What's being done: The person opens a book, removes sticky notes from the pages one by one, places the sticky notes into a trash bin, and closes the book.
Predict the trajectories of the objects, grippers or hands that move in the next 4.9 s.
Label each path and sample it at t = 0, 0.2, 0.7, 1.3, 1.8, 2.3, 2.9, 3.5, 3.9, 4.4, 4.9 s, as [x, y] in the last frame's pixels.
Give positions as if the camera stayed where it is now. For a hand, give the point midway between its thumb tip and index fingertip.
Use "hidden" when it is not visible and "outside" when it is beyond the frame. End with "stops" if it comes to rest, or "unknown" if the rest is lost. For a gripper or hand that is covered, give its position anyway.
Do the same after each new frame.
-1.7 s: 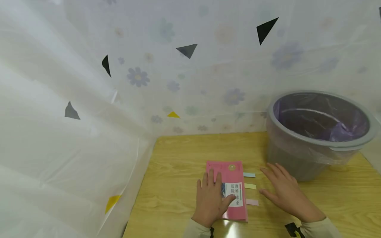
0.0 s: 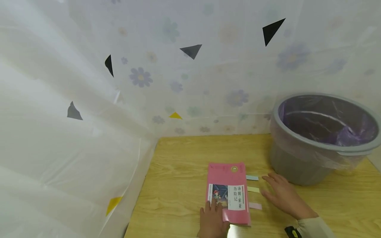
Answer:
right hand: [264, 185] [262, 184] [257, 183] [248, 179] [247, 177] stops

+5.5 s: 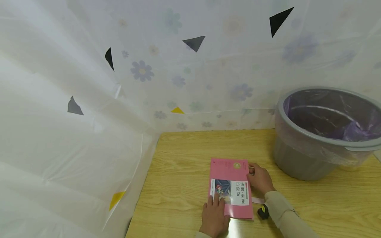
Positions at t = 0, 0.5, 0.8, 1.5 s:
right hand: [251, 170] [250, 169] [249, 168] [244, 179]

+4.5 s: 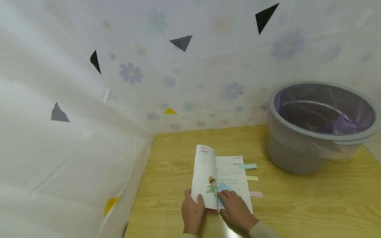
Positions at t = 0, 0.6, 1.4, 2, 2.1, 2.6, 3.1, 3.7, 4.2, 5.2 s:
left hand: [197, 194] [190, 195] [203, 191] [211, 195] [212, 195] [212, 198] stops
right hand: [220, 201] [220, 204] [211, 207] [214, 207] [214, 206] [214, 208] [215, 208] [222, 200] [225, 198] [227, 196]

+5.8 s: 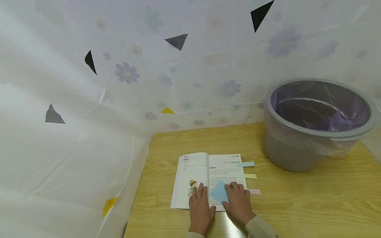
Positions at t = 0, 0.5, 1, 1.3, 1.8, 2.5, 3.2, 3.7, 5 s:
right hand: [225, 194] [225, 193] [227, 192] [226, 192] [226, 193] [228, 191] [231, 189] stops

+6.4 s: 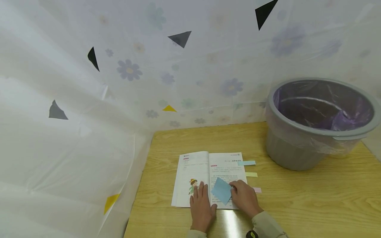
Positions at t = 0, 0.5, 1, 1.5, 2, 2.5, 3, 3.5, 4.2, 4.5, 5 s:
blue square sticky note: [223, 190] [228, 186] [235, 172] [260, 150] [319, 129] [331, 125] [321, 130] stops
right hand: [233, 187] [236, 184] [244, 174] [274, 156] [335, 138] [356, 132] [346, 133] stops

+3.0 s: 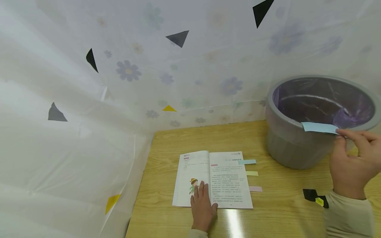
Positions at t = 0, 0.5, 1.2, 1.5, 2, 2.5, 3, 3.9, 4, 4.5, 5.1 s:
right hand: [346, 131] [342, 130] [341, 130] [342, 130] [343, 130] [344, 130] [344, 130] [347, 135] [347, 136] [346, 138] [341, 143]

